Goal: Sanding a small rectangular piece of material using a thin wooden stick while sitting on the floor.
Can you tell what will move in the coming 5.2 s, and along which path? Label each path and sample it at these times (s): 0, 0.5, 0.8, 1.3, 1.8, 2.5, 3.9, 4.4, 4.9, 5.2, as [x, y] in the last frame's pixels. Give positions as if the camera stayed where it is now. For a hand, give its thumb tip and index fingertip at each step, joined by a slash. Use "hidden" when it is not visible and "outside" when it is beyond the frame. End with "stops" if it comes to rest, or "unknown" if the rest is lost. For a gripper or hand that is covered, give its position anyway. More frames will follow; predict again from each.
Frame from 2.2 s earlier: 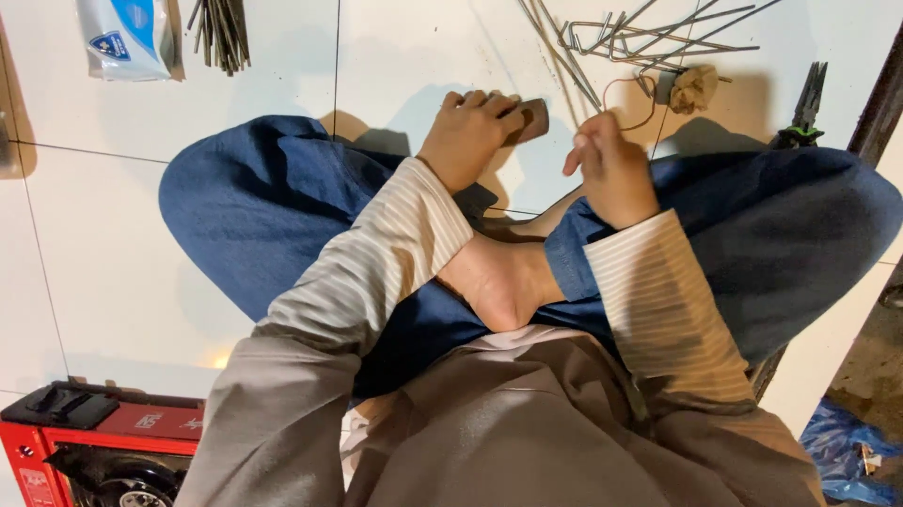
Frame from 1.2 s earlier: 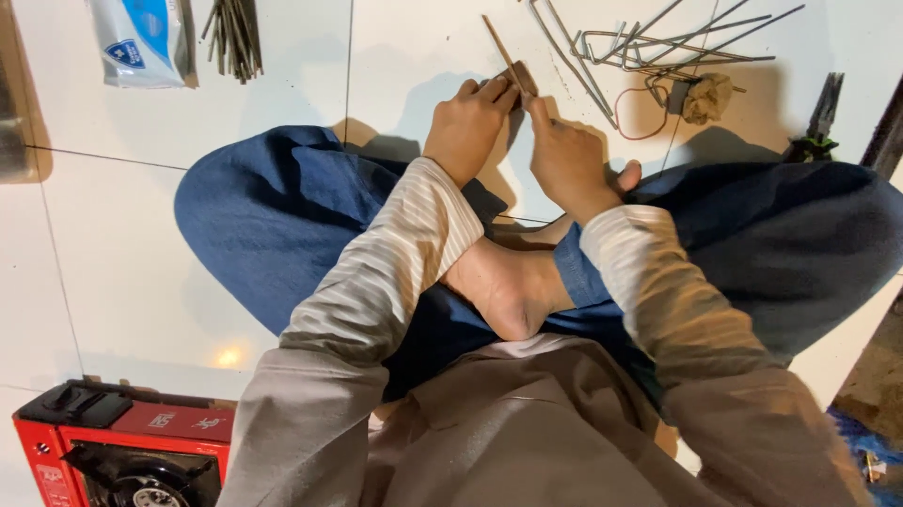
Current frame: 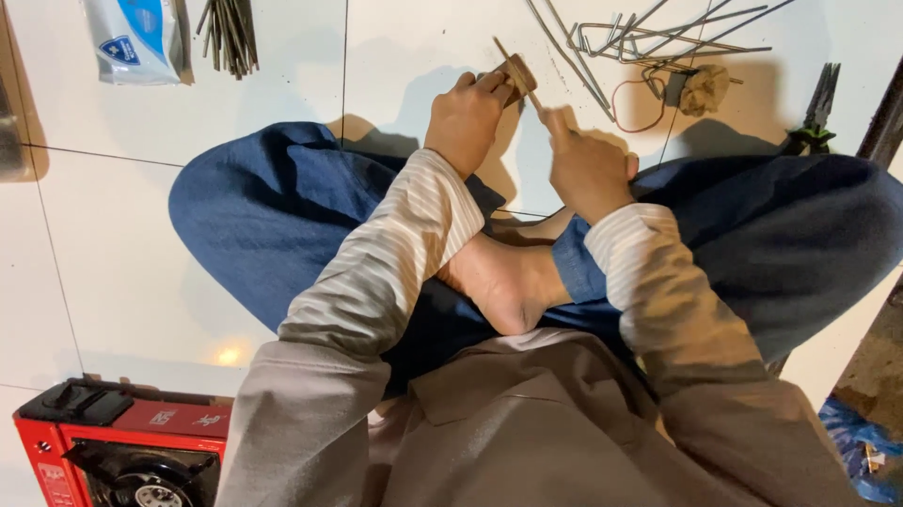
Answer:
thin brown stick: [521, 83] [518, 68] [523, 82] [527, 85] [526, 96] [526, 87] [535, 121] [533, 122] [534, 118] [535, 105]
left hand: [484, 104]/[501, 87] [486, 111]/[505, 91] [490, 111]/[508, 93] [489, 109]/[508, 94] [487, 114]/[506, 97] [487, 117]/[508, 91] [497, 130]/[505, 97] [494, 133]/[508, 104] [494, 123]/[506, 101] [490, 117]/[507, 100]
right hand: [557, 143]/[550, 119] [556, 143]/[543, 106] [560, 144]/[555, 123] [559, 158]/[549, 132] [563, 172]/[546, 139] [554, 158]/[549, 139] [559, 187]/[558, 172] [531, 152]/[561, 203] [547, 164]/[554, 200] [554, 170]/[548, 158]

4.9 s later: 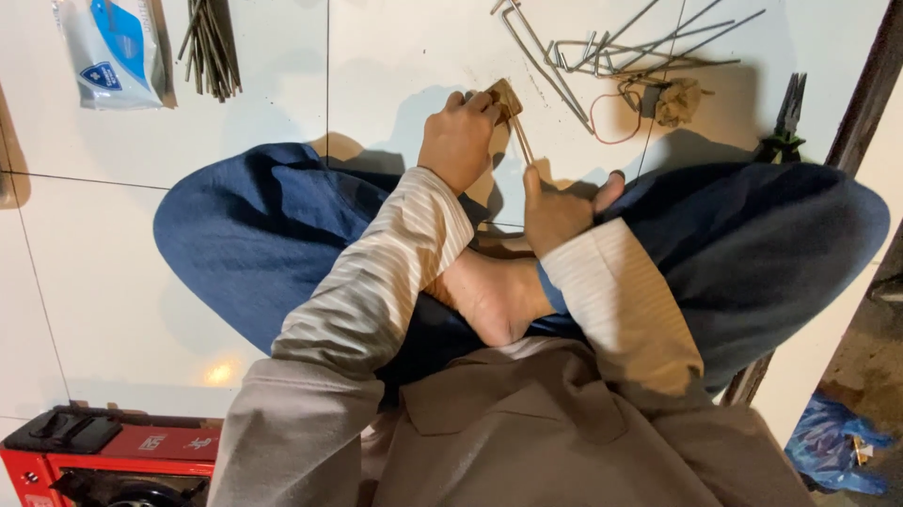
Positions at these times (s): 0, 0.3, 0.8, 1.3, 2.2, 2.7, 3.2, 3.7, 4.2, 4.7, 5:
thin brown stick: [515, 130] [516, 117] [500, 64] [538, 87] [500, 91] [495, 94] [499, 86] [504, 82] [501, 83] [505, 87] [519, 121]
left hand: [476, 136]/[487, 115] [472, 131]/[488, 114] [475, 130]/[487, 111] [479, 135]/[486, 117] [478, 129]/[493, 108] [485, 126]/[494, 109] [473, 135]/[491, 111] [479, 130]/[487, 113] [477, 126]/[485, 111] [490, 122]/[488, 112] [480, 131]/[490, 111]
right hand: [530, 174]/[539, 209] [537, 180]/[531, 169] [524, 140]/[523, 103] [583, 152]/[566, 135] [533, 141]/[536, 137] [525, 137]/[524, 103] [530, 139]/[517, 104] [533, 151]/[522, 102] [531, 146]/[519, 105] [535, 141]/[523, 109] [548, 177]/[543, 150]

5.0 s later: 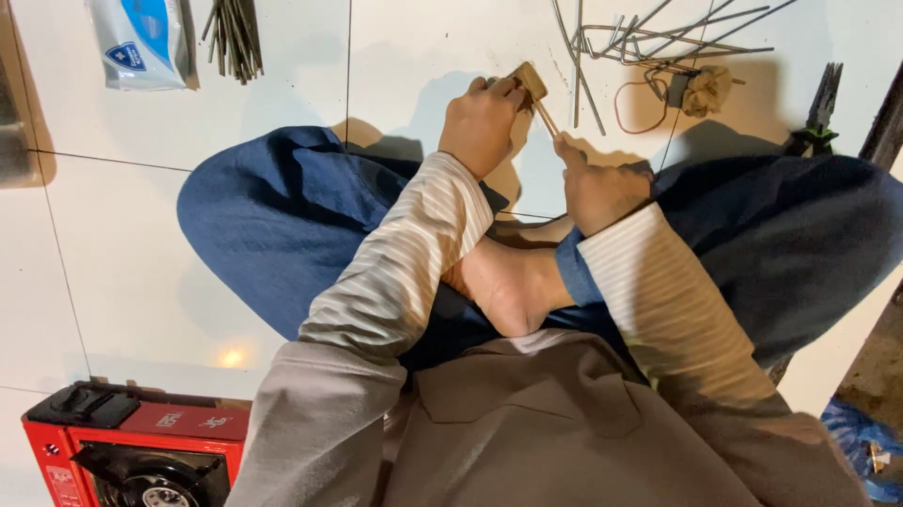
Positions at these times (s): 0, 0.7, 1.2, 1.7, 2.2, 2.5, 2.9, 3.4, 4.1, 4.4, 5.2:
thin brown stick: [540, 111] [540, 114] [537, 113] [539, 113] [542, 115] [532, 55] [538, 105] [543, 115] [544, 75] [550, 81] [527, 59]
right hand: [568, 170]/[564, 142] [568, 169]/[563, 140] [559, 171]/[556, 134] [556, 175]/[553, 143] [546, 172]/[553, 137] [549, 126]/[549, 86] [545, 166]/[550, 129] [553, 176]/[555, 141] [572, 141]/[554, 98] [583, 145]/[563, 136] [542, 125]/[543, 102]

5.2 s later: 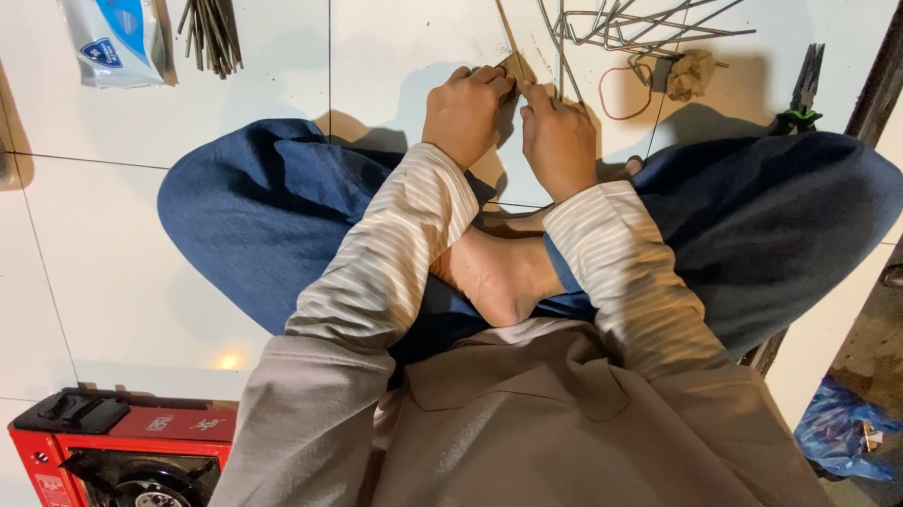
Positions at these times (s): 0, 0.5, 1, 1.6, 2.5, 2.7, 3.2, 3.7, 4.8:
thin brown stick: [512, 45] [519, 44] [519, 44] [525, 80] [512, 39] [513, 49] [516, 33] [517, 41] [575, 102]
left hand: [488, 114]/[503, 82] [486, 118]/[505, 84] [487, 120]/[506, 80] [488, 109]/[505, 82] [487, 113]/[503, 84] [487, 118]/[503, 78] [486, 118]/[505, 75] [487, 117]/[503, 76] [504, 104]/[510, 82]
right hand: [530, 112]/[530, 89] [530, 109]/[538, 84] [532, 118]/[537, 103] [547, 155]/[548, 141] [532, 110]/[538, 85] [536, 126]/[541, 102] [531, 96]/[531, 87] [536, 118]/[537, 89] [600, 172]/[586, 156]

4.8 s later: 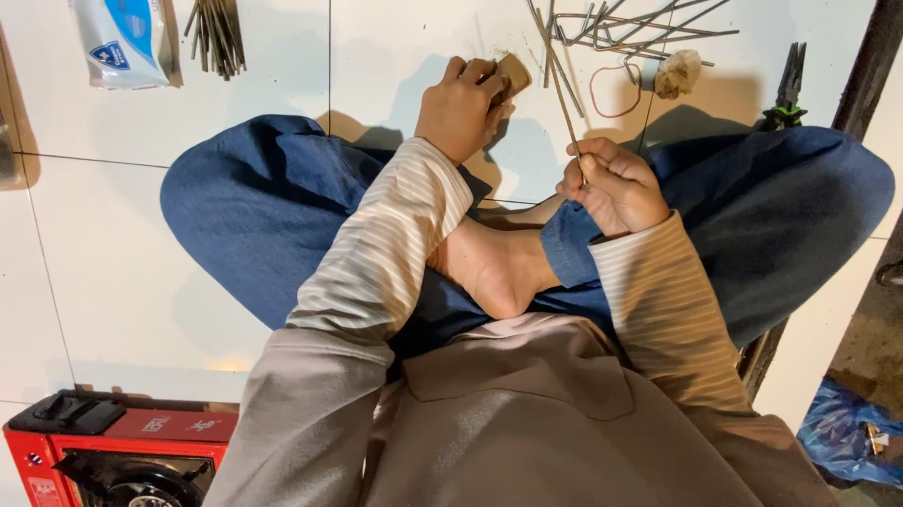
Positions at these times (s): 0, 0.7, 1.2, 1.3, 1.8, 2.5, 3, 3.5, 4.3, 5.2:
brown rectangular sanding block: [509, 76] [503, 80] [504, 122] [502, 127] [506, 135] [521, 165] [522, 163] [518, 159] [512, 159] [508, 158]
thin brown stick: [562, 96] [530, 94] [507, 81] [499, 85] [498, 101] [515, 134] [512, 133] [505, 146] [516, 143] [534, 128]
left hand: [495, 103]/[501, 81] [509, 103]/[496, 75] [516, 124]/[508, 101] [510, 123]/[507, 102] [512, 131]/[512, 128] [529, 156]/[534, 138] [530, 153]/[533, 141] [529, 149]/[533, 128] [523, 148]/[528, 121] [518, 145]/[523, 121]
right hand: [588, 164]/[574, 148] [576, 135]/[571, 126] [565, 123]/[560, 120] [557, 126]/[551, 132] [564, 109]/[557, 125] [561, 81]/[569, 118] [554, 91]/[549, 114] [550, 89]/[558, 124] [545, 74]/[559, 104] [571, 63]/[591, 99]

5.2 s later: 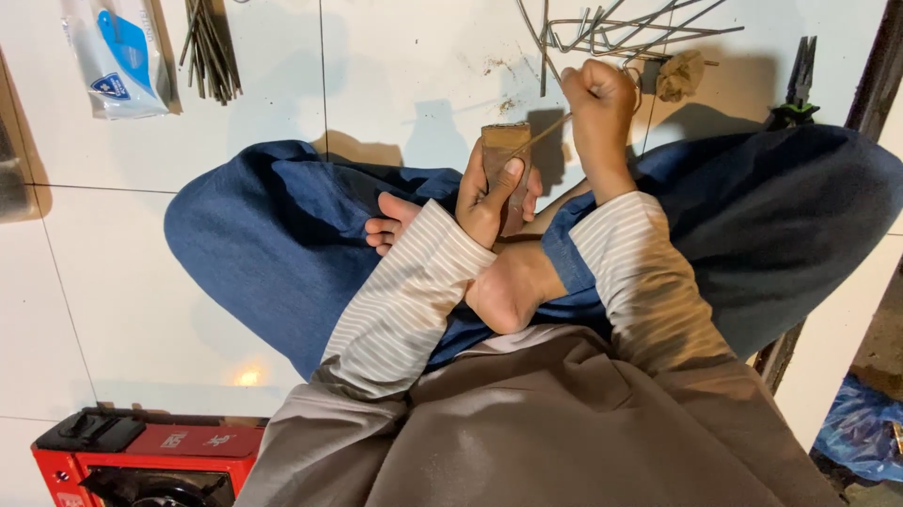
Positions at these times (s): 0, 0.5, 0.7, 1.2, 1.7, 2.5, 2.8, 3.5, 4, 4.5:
thin brown stick: [533, 139] [495, 173] [526, 137] [495, 177] [532, 141] [542, 138] [549, 136] [557, 128] [572, 123] [505, 97]
left hand: [514, 162]/[519, 136] [513, 163]/[517, 137] [511, 162]/[516, 139] [516, 167]/[520, 138] [514, 165]/[523, 142] [516, 169]/[523, 148] [512, 170]/[520, 145] [511, 170]/[519, 147] [511, 172]/[521, 144] [494, 159]/[506, 144]
right hand: [567, 73]/[589, 108] [526, 88]/[543, 122] [561, 72]/[581, 105] [521, 93]/[546, 129] [567, 75]/[589, 109] [579, 67]/[596, 101] [592, 73]/[609, 104] [592, 64]/[604, 99] [617, 60]/[623, 92] [618, 114]/[605, 122]

